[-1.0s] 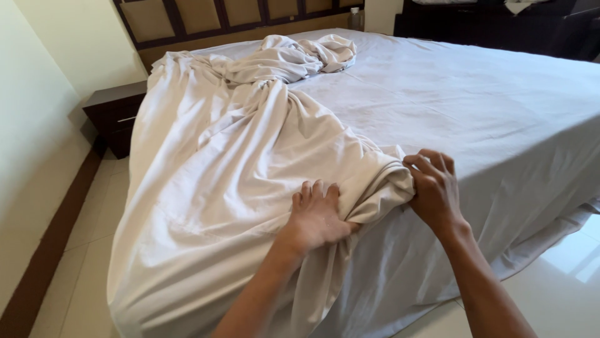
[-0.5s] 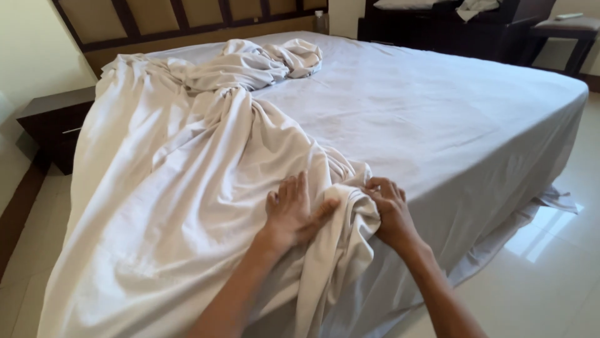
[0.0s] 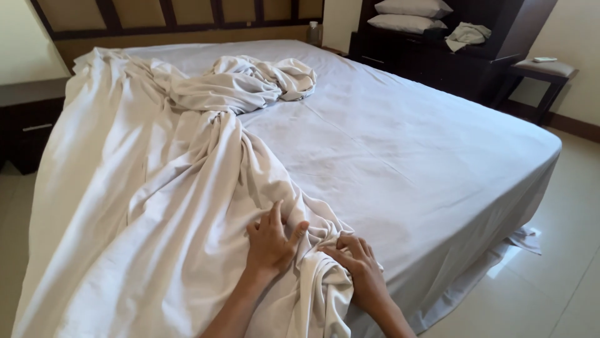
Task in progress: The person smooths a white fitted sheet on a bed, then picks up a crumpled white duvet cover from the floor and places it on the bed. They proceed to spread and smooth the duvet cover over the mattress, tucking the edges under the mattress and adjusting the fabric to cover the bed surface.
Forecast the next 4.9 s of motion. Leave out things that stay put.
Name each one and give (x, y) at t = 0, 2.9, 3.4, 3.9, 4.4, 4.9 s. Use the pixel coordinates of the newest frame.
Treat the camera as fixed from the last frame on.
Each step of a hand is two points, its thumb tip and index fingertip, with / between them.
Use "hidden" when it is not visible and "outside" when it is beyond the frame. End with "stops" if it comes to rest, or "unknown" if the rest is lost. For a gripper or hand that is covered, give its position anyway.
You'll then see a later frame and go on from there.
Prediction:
crumpled white duvet cover: (187, 164) (206, 119) (265, 113) (251, 118) (275, 116) (289, 119)
left hand: (305, 224)/(276, 202) (277, 214)/(274, 210) (337, 208)/(307, 209) (293, 227)/(279, 234) (321, 234)/(310, 233) (330, 229)/(316, 217)
right hand: (324, 280)/(320, 250) (286, 216)/(280, 202) (296, 199)/(283, 169) (315, 212)/(305, 175) (315, 213)/(311, 184) (324, 208)/(317, 193)

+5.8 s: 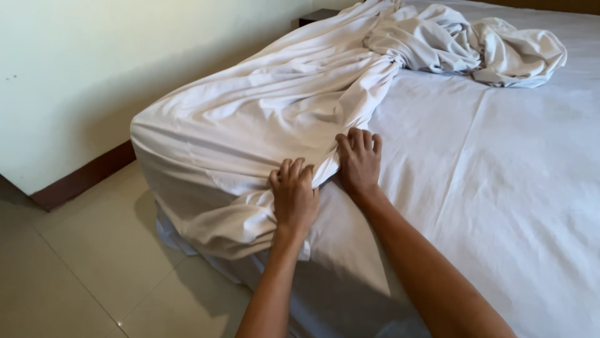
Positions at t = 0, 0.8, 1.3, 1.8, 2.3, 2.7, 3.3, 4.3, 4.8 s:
crumpled white duvet cover: (342, 83) (336, 83) (350, 85) (354, 81) (358, 84) (355, 84) (339, 79) (336, 72) (340, 77)
left hand: (313, 184)/(310, 169) (306, 203)/(307, 190) (327, 233)/(335, 194) (389, 236)/(372, 180) (366, 241)/(357, 205) (391, 260)/(385, 213) (410, 262)/(380, 198) (343, 179)/(333, 163) (362, 148)/(353, 125)
right hand: (340, 151)/(339, 138) (363, 184)/(353, 166) (409, 204)/(385, 178) (425, 218)/(388, 190) (419, 205)/(407, 176) (445, 217)/(426, 180) (446, 231)/(417, 198) (352, 180)/(362, 151) (361, 151)/(374, 122)

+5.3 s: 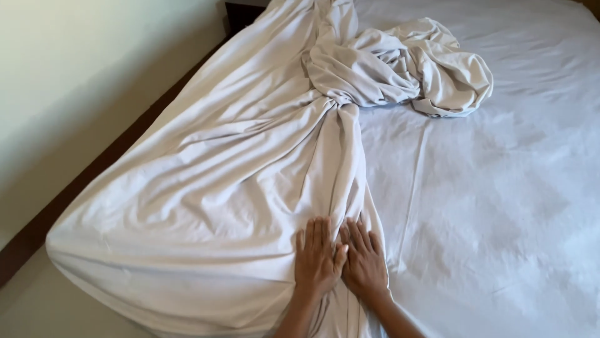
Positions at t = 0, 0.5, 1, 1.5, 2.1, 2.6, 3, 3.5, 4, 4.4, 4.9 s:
crumpled white duvet cover: (292, 122) (291, 125) (300, 126) (300, 126) (305, 100) (325, 87) (328, 75) (325, 80) (316, 98) (317, 104) (317, 104)
left hand: (344, 245)/(324, 219) (343, 239)/(331, 211) (360, 166)/(345, 145) (349, 133)/(346, 117) (329, 105)/(335, 91) (375, 76)/(379, 70) (404, 82)/(409, 79) (373, 113)/(382, 101) (356, 142)/(362, 120) (356, 157)/(366, 139) (376, 173)/(389, 156)
right hand: (341, 248)/(344, 224) (337, 247)/(341, 224) (361, 175)/(366, 158) (367, 136)/(373, 124) (366, 112)/(370, 93) (418, 87)/(420, 86) (454, 96)/(456, 98) (427, 128)/(434, 114) (417, 133)/(420, 128) (409, 145)/(414, 137) (411, 160)/(422, 150)

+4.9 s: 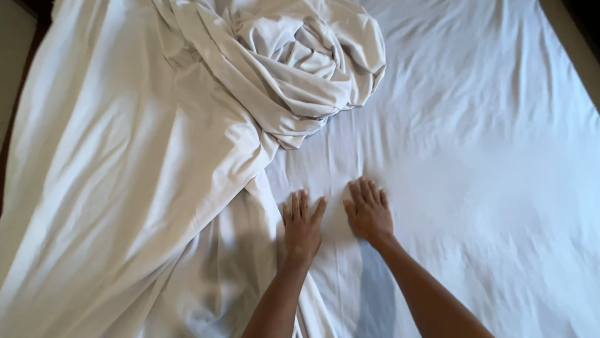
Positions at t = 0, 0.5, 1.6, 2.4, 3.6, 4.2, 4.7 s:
left hand: (313, 221)/(323, 197) (331, 275)/(339, 243) outside/(589, 313) outside outside (544, 106)/(515, 106) (433, 133)/(405, 133)
right hand: (347, 201)/(356, 180) (375, 257)/(370, 226) outside outside outside (572, 24)/(548, 2) (440, 87)/(420, 73)

